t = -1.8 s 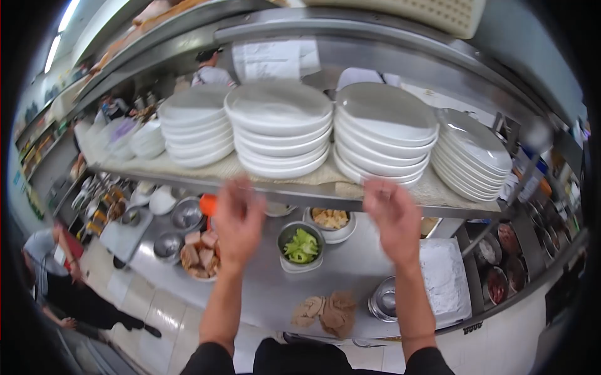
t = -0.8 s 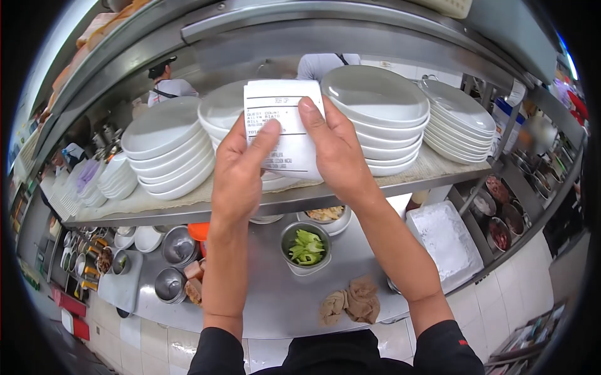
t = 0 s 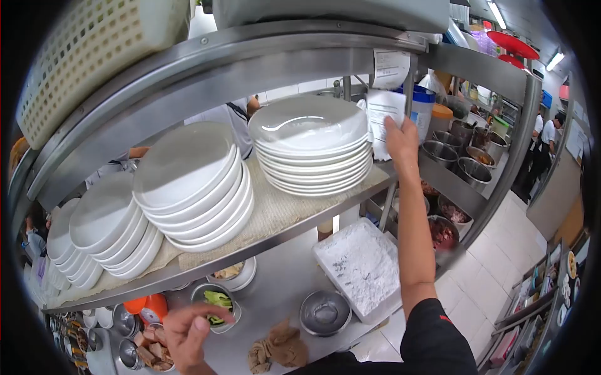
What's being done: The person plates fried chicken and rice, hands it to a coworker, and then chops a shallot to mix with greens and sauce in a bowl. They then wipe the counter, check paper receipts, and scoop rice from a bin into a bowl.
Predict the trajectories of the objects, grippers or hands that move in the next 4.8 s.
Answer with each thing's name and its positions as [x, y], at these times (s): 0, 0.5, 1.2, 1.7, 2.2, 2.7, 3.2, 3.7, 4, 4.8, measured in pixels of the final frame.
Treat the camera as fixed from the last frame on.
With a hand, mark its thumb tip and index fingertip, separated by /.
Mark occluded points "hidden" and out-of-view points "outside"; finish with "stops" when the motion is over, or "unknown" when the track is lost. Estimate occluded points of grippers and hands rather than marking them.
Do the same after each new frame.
bunch of paper receipts: [386, 120] [376, 106] [378, 124] [382, 135] [382, 135] hidden hidden hidden hidden hidden
short paper receipt: [391, 68] [391, 68] [390, 68] [303, 90] [90, 190] [81, 181] [85, 172] [85, 170] [88, 167] [90, 157]
long paper receipt: hidden hidden hidden [392, 68] [215, 142] [135, 152] [135, 148] [134, 146] [133, 145] [140, 126]
left hand: [201, 314]/[217, 306] [264, 289]/[265, 288] [393, 68]/[381, 76] [308, 101]/[305, 99] [80, 200]/[88, 197] [62, 190]/[71, 188] [69, 189]/[78, 190] [72, 189]/[82, 191] [77, 180]/[80, 191] [202, 323]/[193, 326]
right hand: [386, 109]/[388, 107] [379, 99]/[382, 100] [376, 117]/[371, 118] [409, 72]/[405, 75] [208, 157]/[202, 153] [106, 145]/[119, 163] [106, 148]/[133, 158] [114, 147]/[136, 155] [114, 149]/[140, 156] [244, 291]/[235, 280]

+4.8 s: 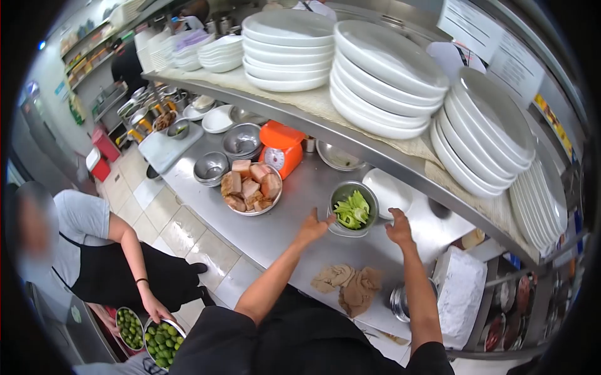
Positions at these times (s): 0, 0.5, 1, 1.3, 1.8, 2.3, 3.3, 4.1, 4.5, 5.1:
steel bowl of chopped greens: [352, 207] [353, 208] [381, 208] [386, 207] stops
white plate: [387, 193] [397, 201] [420, 213] [421, 214] stops
empty steel mixing bowl: [211, 168] [211, 168] [211, 168] [211, 168] [211, 168] [217, 171] [172, 182] [217, 167] [213, 190] [208, 219]
left hand: [334, 213]/[314, 204] [340, 213]/[330, 205] [367, 210]/[358, 201] [369, 212]/[355, 203] [225, 150]/[221, 154] [229, 143]/[222, 143] [159, 190]/[159, 189] [190, 151]/[193, 153] [182, 172]/[190, 178] [186, 204]/[184, 211]
right hand: [387, 222]/[390, 208] [391, 227]/[395, 224] [409, 236]/[412, 232] [412, 241]/[418, 230] [353, 258]/[355, 256] [294, 237]/[295, 235] [243, 208]/[245, 209] [200, 174]/[217, 168] [199, 192]/[216, 188] [187, 246]/[187, 247]

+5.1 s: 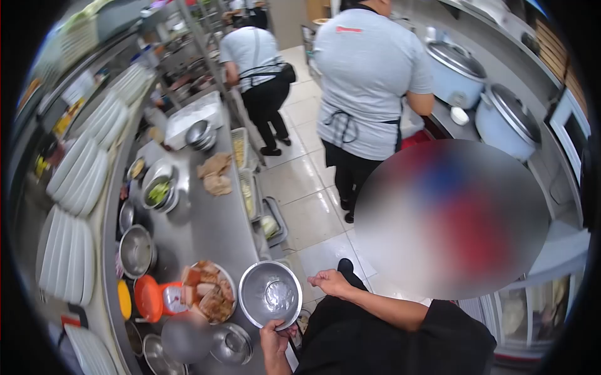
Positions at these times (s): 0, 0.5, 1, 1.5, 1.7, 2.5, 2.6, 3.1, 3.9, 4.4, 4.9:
empty steel mixing bowl: [270, 295] [307, 243] [293, 216] [320, 211] [349, 198] [381, 156] [384, 157] [313, 205] hidden hidden hidden
clear plastic sheet: hidden hidden hidden hidden hidden [396, 112] [396, 112] [385, 113] [389, 96] [382, 103] [386, 121]
left hand: [278, 319]/[287, 316] [309, 260]/[318, 260] [297, 222]/[298, 220] [311, 211]/[316, 216] [343, 197]/[347, 204] [382, 150]/[382, 156] [387, 151]/[387, 156] [332, 206]/[336, 207] [196, 290]/[194, 289] [344, 138]/[336, 139] [364, 143]/[351, 142]
right hand: [310, 280]/[315, 283] [350, 252]/[350, 249] [331, 204]/[333, 203] [385, 200]/[387, 204] [403, 172]/[403, 175] [402, 112]/[401, 102] [401, 109]/[399, 97] [374, 105]/[376, 100] [392, 94]/[395, 100] [375, 96]/[372, 86] [357, 103]/[359, 104]

